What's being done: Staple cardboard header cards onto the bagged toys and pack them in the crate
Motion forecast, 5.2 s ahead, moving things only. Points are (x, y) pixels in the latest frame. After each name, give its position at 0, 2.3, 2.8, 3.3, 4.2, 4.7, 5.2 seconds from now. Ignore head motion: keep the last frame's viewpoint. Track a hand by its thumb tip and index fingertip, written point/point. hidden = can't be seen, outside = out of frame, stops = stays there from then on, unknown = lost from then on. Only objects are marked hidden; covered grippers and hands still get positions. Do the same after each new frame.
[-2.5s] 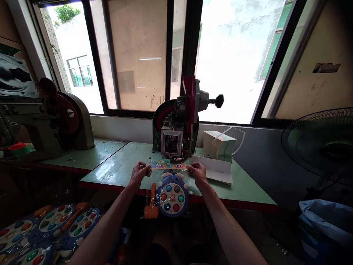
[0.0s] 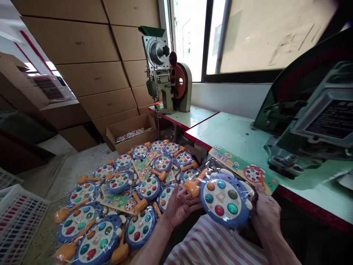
bagged blue toy with header card: (226, 197) hidden (101, 170) (99, 171) hidden hidden hidden
right hand: (252, 183)/(251, 190) (186, 203)/(185, 203) (183, 203)/(183, 204) (186, 205)/(186, 205) outside outside outside

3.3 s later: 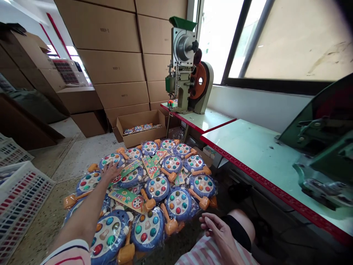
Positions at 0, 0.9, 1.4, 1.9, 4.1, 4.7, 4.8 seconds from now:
left hand: (124, 166)/(121, 163) (257, 224)/(261, 224) unknown
right hand: (206, 216)/(203, 215) outside outside outside unknown

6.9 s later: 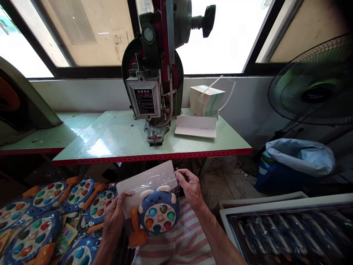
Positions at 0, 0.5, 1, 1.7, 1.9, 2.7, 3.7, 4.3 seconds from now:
printed header card with white back: (147, 185) (147, 186) (142, 187) (137, 183) (138, 177) (144, 172) (144, 171) (145, 180)
left hand: (125, 194)/(132, 195) (126, 194)/(133, 195) (120, 193)/(126, 194) (114, 194)/(120, 191) (113, 190)/(117, 179) (114, 187)/(121, 181) (116, 187)/(120, 180) (116, 190)/(119, 189)
right hand: (178, 173)/(175, 173) (178, 168)/(175, 171) (171, 173)/(168, 176) (169, 171)/(167, 176) (169, 170)/(167, 175) (171, 169)/(172, 172) (171, 167)/(173, 162) (173, 170)/(170, 173)

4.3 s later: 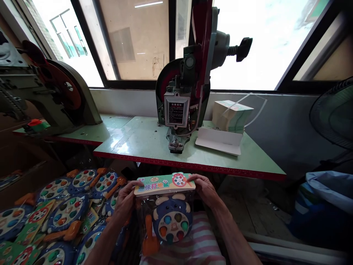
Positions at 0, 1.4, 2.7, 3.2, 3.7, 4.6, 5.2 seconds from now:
bagged blue toy with orange hammer: (172, 220) (174, 219) (190, 166) (191, 166) (176, 164) stops
printed header card with white back: (165, 183) (166, 181) (190, 138) (190, 137) (174, 136) stops
left hand: (140, 186)/(142, 186) (145, 189)/(146, 182) (171, 136)/(166, 137) (171, 136)/(165, 137) (156, 136)/(150, 138) (164, 138)/(165, 143) (161, 138)/(163, 142)
right hand: (192, 180)/(189, 181) (190, 179)/(190, 176) (208, 138)/(212, 138) (208, 137)/(212, 138) (192, 135)/(197, 135) (192, 136)/(192, 139) (189, 143)/(187, 149)

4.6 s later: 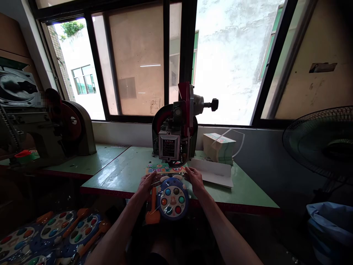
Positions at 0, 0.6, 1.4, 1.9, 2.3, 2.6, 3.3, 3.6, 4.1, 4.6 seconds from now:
bagged blue toy with orange hammer: (171, 199) (170, 197) (156, 202) (156, 207) (151, 248) outside outside outside hidden hidden
printed header card with white back: (166, 170) (165, 169) (151, 171) (150, 175) (147, 197) (142, 210) (106, 230) outside hidden hidden
left hand: (158, 170)/(159, 175) (155, 170)/(157, 174) (141, 176)/(143, 179) (141, 178)/(142, 183) (130, 204)/(134, 213) (104, 238)/(113, 245) outside outside unknown
right hand: (185, 168)/(185, 170) (182, 175)/(181, 181) (170, 176)/(168, 181) (170, 177)/(169, 182) (166, 199)/(166, 207) (161, 214)/(163, 217) (113, 251)/(118, 244) outside outside outside

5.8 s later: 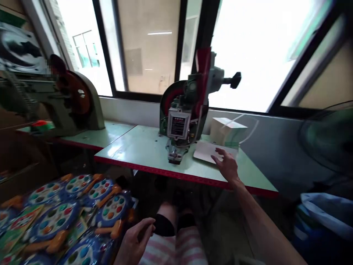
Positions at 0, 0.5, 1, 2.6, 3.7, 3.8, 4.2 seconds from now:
printed header card with white back: (212, 154) (211, 153) (212, 153) (201, 214) (190, 200) (185, 201) (170, 201)
bagged blue toy with orange hammer: hidden hidden hidden outside (195, 234) (190, 232) (177, 240)
right hand: (211, 155)/(214, 149) (219, 151)/(216, 144) (222, 152)/(218, 153) outside (225, 202)/(222, 206) (218, 199)/(214, 205) (198, 200)/(195, 203)

